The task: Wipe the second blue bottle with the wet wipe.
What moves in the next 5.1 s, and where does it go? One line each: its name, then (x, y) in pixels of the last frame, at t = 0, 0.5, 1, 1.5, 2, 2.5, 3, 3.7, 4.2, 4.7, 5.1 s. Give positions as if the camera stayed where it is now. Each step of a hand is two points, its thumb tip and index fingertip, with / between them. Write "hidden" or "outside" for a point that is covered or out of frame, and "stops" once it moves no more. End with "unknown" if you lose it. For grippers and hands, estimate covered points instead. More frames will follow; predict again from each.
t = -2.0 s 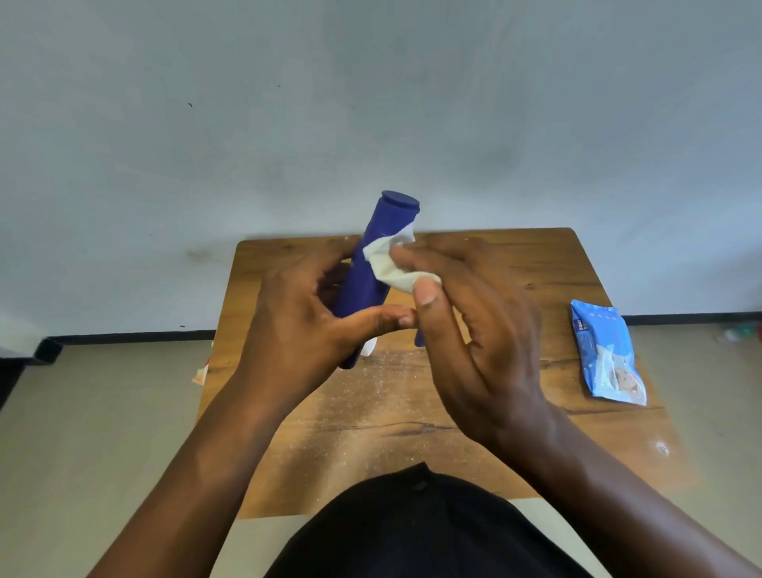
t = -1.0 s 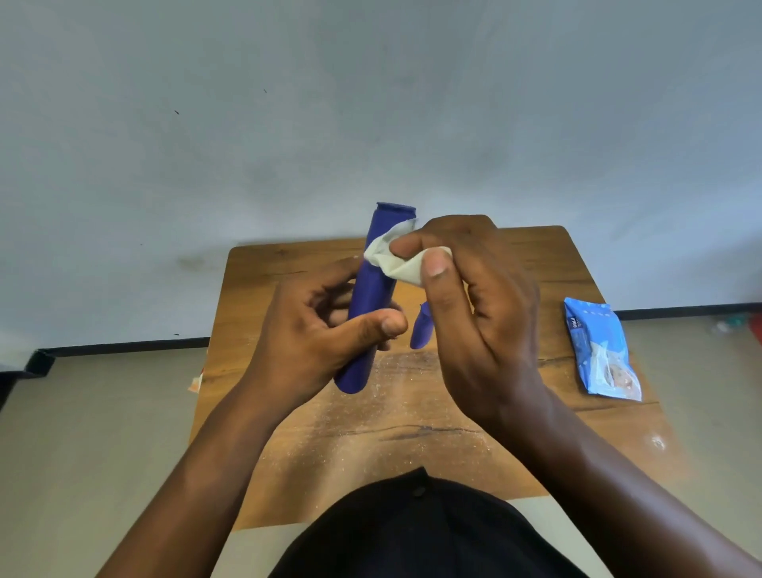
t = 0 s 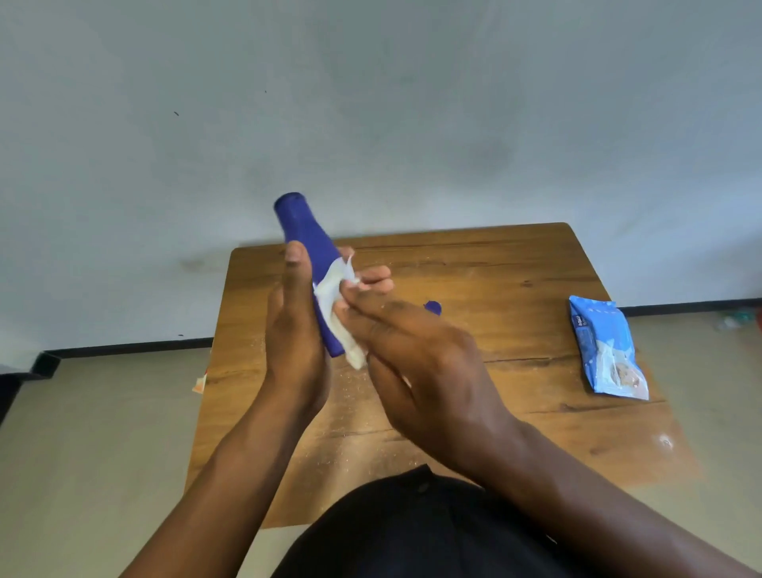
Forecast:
tall blue bottle: (319, 269) (335, 289) (313, 269) (359, 281) (369, 298) (368, 307) (367, 311) (370, 307) (365, 300) (386, 341) (375, 312)
white wet wipe: (339, 307) (341, 254) (364, 289) (429, 248) (429, 255) (411, 254) (424, 274) (421, 262) (437, 288) (443, 305) (439, 307)
left hand: (295, 236)/(353, 253) (319, 257)/(370, 266) (286, 253)/(344, 251) (336, 313)/(327, 269) (377, 322)/(376, 294) (380, 327)/(373, 303) (377, 336)/(374, 309) (380, 334)/(377, 302) (369, 330)/(363, 297) (393, 373)/(376, 302) (343, 309)/(337, 281)
right hand: (375, 345)/(346, 302) (358, 291)/(345, 224) (367, 325)/(372, 267) (433, 267)/(424, 220) (445, 278)/(447, 239) (432, 282)/(429, 246) (434, 294)/(436, 267) (449, 289)/(438, 251) (461, 298)/(444, 285) (436, 321)/(429, 290) (442, 315)/(428, 302)

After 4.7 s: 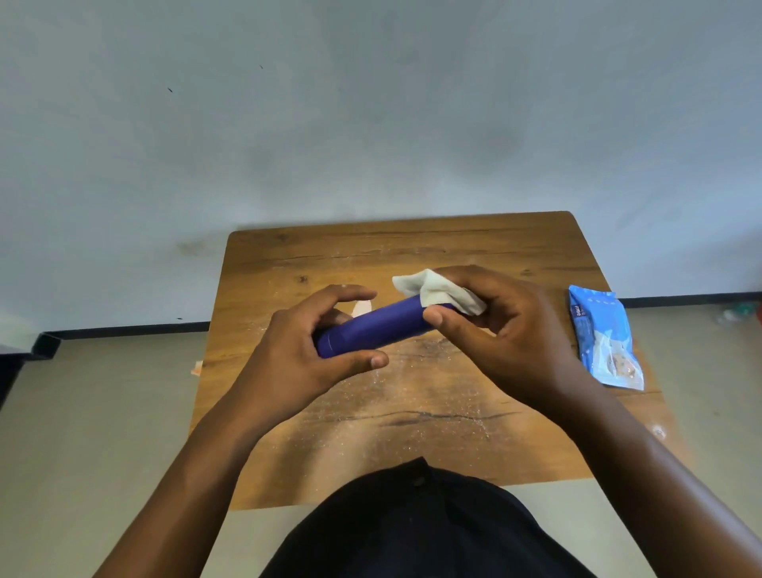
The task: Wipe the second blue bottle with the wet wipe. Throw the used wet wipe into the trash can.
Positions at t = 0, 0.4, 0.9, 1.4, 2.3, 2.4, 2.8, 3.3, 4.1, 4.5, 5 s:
tall blue bottle: (379, 327) (369, 297) (378, 313) (388, 330) (481, 264) (478, 274) (472, 292) (469, 293) stops
white wet wipe: (438, 291) (435, 293) (350, 294) (407, 301) (532, 275) (535, 276) (536, 275) (529, 271) (513, 266) (445, 265) (221, 314)
left hand: (386, 359)/(371, 286) (335, 293)/(330, 264) (379, 323)/(380, 302) (413, 337)/(403, 295) (489, 258)/(481, 237) (485, 270)/(479, 252) (480, 292)/(474, 275) (477, 296)/(471, 272) (474, 283)/(473, 247) (426, 261)/(429, 248) (210, 317)/(203, 300)
right hand: (430, 307)/(424, 275) (438, 301)/(423, 288) (364, 334)/(352, 294) (415, 306)/(408, 282) (541, 269)/(540, 260) (544, 269)/(546, 261) (544, 268)/(547, 263) (536, 264)/(536, 260) (523, 260)/(521, 258) (465, 256)/(452, 254) (223, 330)/(215, 302)

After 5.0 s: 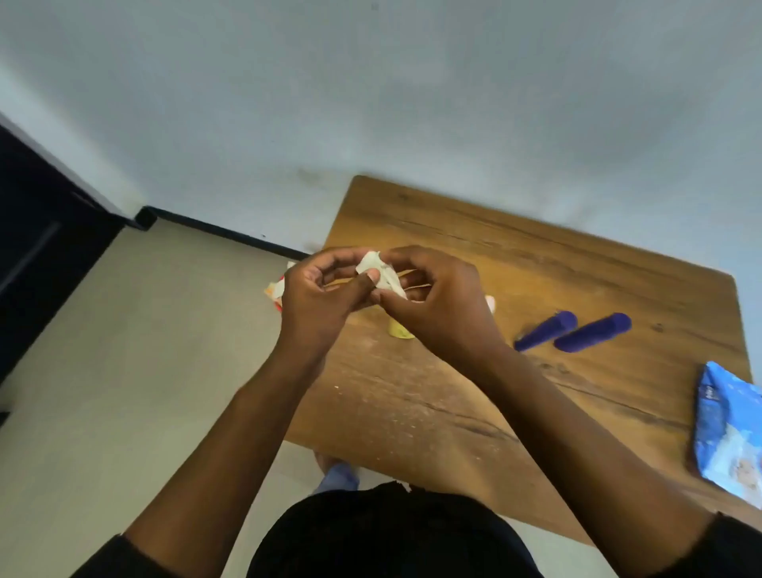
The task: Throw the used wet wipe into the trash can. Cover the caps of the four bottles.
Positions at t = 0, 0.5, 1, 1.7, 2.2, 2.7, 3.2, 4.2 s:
white wet wipe: (381, 274) (238, 235) hidden hidden hidden hidden hidden hidden
white bottle: (489, 305) (489, 305) (489, 305) (489, 305) (489, 305) (489, 305) (489, 305) (472, 318)
yellow bottle: (401, 329) (401, 329) (401, 329) (401, 329) (406, 317) (411, 288) (414, 274) (413, 276)
left hand: (371, 273)/(366, 253) (184, 287)/(183, 274) (198, 277)/(204, 263) (332, 272)/(340, 253) (401, 320)/(408, 294) (407, 284)/(413, 268) (409, 274)/(418, 257) (472, 336)/(473, 303)
right hand: (380, 292)/(379, 260) (241, 241)/(243, 235) (272, 237)/(266, 232) (345, 241)/(346, 225) (421, 318)/(418, 295) (425, 283)/(422, 280) (429, 271)/(427, 268) (496, 317)/(476, 297)

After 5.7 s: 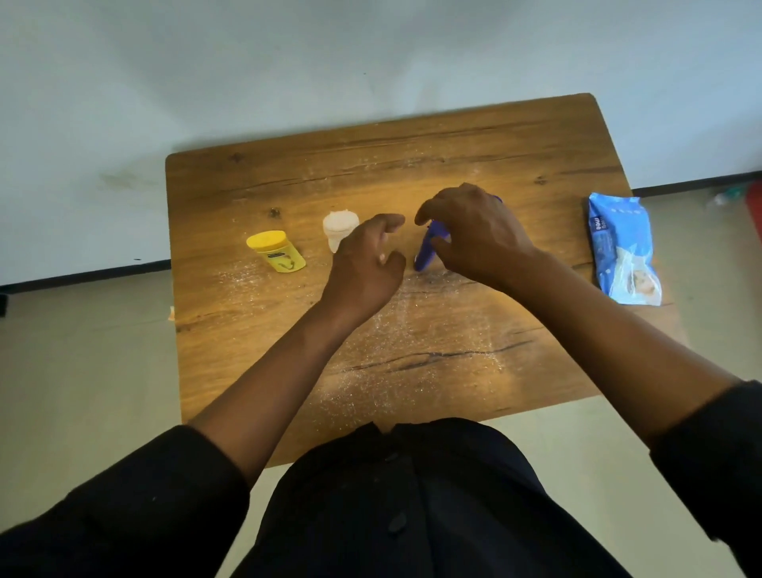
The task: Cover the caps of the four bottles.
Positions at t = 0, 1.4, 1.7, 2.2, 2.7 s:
tall blue bottle: (477, 220) (477, 220) (477, 220) (477, 201) (477, 200)
left hand: (396, 253)/(400, 218) (406, 224)/(389, 182) (463, 242)/(457, 203) (491, 229)/(481, 193) (486, 230)/(475, 194)
right hand: (438, 231)/(420, 214) (430, 203)/(427, 167) (500, 219)/(471, 185) (496, 191)/(481, 176) (494, 199)/(484, 169)

